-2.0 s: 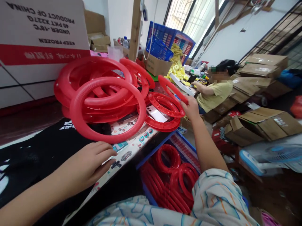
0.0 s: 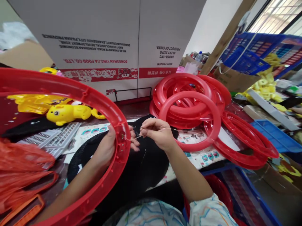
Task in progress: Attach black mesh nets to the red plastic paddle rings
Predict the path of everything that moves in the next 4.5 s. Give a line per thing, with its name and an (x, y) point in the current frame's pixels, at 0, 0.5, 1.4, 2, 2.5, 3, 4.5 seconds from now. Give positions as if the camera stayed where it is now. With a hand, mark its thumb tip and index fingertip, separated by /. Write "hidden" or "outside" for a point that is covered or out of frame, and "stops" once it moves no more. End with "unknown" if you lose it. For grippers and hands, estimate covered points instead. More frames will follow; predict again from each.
large red plastic paddle ring: (50, 148) (62, 145) (77, 134) (87, 149) (114, 139) (105, 131) (71, 154)
thin wire light string: (163, 129) (152, 136) (166, 160) (171, 159) hidden hidden (169, 154)
left hand: (116, 123)/(134, 129) (121, 122)/(128, 134) (136, 139)/(136, 135) (141, 152)/(141, 147) (142, 149)/(142, 147) (139, 146)/(138, 131) (140, 151)/(139, 143)
right hand: (140, 131)/(141, 127) (138, 141)/(137, 140) (136, 140)/(135, 141) (136, 145)/(137, 146) unknown

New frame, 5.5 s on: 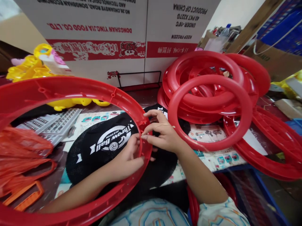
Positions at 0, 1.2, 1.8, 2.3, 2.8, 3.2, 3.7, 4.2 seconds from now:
large red plastic paddle ring: (66, 151) (72, 156) (83, 156) (95, 154) (105, 152) (84, 160) (76, 164) (74, 165)
thin wire light string: (172, 127) (179, 132) (178, 120) (178, 149) (178, 183) (183, 136) (166, 165) (177, 167)
left hand: (149, 155)/(147, 138) (147, 153)/(150, 146) (150, 157)/(146, 140) unknown

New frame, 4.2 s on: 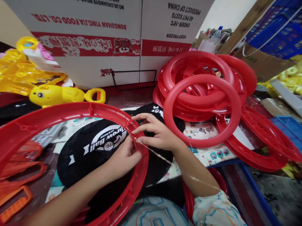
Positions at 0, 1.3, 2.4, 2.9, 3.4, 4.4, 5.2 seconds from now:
large red plastic paddle ring: (66, 166) (70, 168) (76, 172) (76, 169) (75, 168) (79, 166) (73, 173)
thin wire light string: (172, 163) (173, 128) (185, 158) (178, 162) (176, 149) (164, 174) (162, 169)
left hand: (144, 148)/(146, 136) (145, 148)/(144, 135) (149, 156)/(148, 147) (148, 152)/(147, 146) (145, 156)/(147, 146) (142, 153)/(142, 145) (148, 157)/(148, 146)
right hand: (136, 140)/(131, 137) (136, 146)/(132, 144) (145, 142)/(143, 148) (142, 141)/(143, 146) (140, 149)/(141, 152) (138, 147)/(140, 152) (139, 149)/(138, 150)

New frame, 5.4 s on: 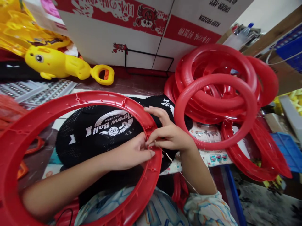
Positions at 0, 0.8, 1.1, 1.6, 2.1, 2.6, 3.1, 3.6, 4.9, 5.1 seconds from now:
large red plastic paddle ring: (79, 160) (86, 156) (85, 151) (82, 156) (83, 153) (81, 154) (89, 157) (76, 156) (74, 163) (76, 161)
thin wire light string: (176, 166) (169, 172) (164, 179) (194, 150) (198, 128) (189, 167) (174, 157) (140, 180) (93, 135) (102, 144)
left hand: (158, 153)/(157, 142) (159, 152)/(159, 143) (156, 152)/(155, 142) (156, 157)/(157, 146) (159, 148)/(158, 139) (155, 149)/(154, 134) (161, 159)/(159, 140) (155, 141)/(152, 132) (157, 153)/(159, 142) (160, 154)/(160, 142)
right hand: (150, 143)/(148, 144) (150, 144)/(148, 146) (151, 147)/(147, 144) (148, 139)/(150, 137) (149, 135)/(150, 133) (150, 138)/(148, 136) (151, 139)/(152, 136) (148, 132)/(149, 128) (147, 136)/(149, 134) (147, 134)/(148, 134)

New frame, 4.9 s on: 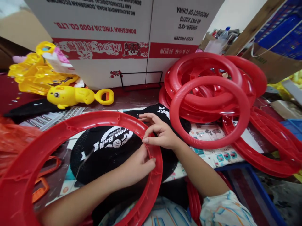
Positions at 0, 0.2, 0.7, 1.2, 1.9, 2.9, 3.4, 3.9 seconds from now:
large red plastic paddle ring: (83, 173) (84, 171) (83, 172) (89, 170) (90, 172) (84, 181) (79, 180) (87, 165)
thin wire light string: (97, 148) (105, 154) hidden hidden (129, 183) (192, 141) (164, 139) (161, 137)
left hand: (156, 157)/(157, 146) (158, 158)/(158, 147) (155, 146)/(151, 142) (158, 157)/(158, 151) (157, 155)/(155, 147) (159, 157)/(157, 150) (156, 154)/(157, 149) (156, 160)/(156, 157)
right hand: (142, 141)/(144, 140) (142, 140)/(144, 140) (142, 141)/(141, 134) (144, 145)/(144, 144) (146, 143)/(146, 143) (150, 145)/(145, 138) (149, 143)/(142, 131) (148, 143)/(142, 145)

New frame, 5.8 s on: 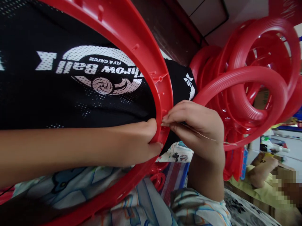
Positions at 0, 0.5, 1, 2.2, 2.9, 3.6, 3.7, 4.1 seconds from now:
large red plastic paddle ring: (64, 110) (59, 95) (46, 103) hidden hidden hidden hidden hidden
thin wire light string: (208, 138) (201, 128) (206, 121) hidden (188, 88) (199, 54) (201, 55) (207, 48)
left hand: (162, 142)/(155, 138) (168, 127)/(165, 123) (168, 133)/(164, 123) (173, 142)/(164, 126) (178, 137)/(167, 122) (177, 171)/(164, 163) (178, 173)/(165, 161) (183, 161)/(173, 142)
right hand: (168, 120)/(163, 127) (169, 117)/(171, 117) (183, 121)/(190, 122) (169, 127)/(171, 123) (168, 130)/(173, 125) (178, 144)/(183, 143) (179, 144)/(183, 143) (179, 137)/(180, 138)

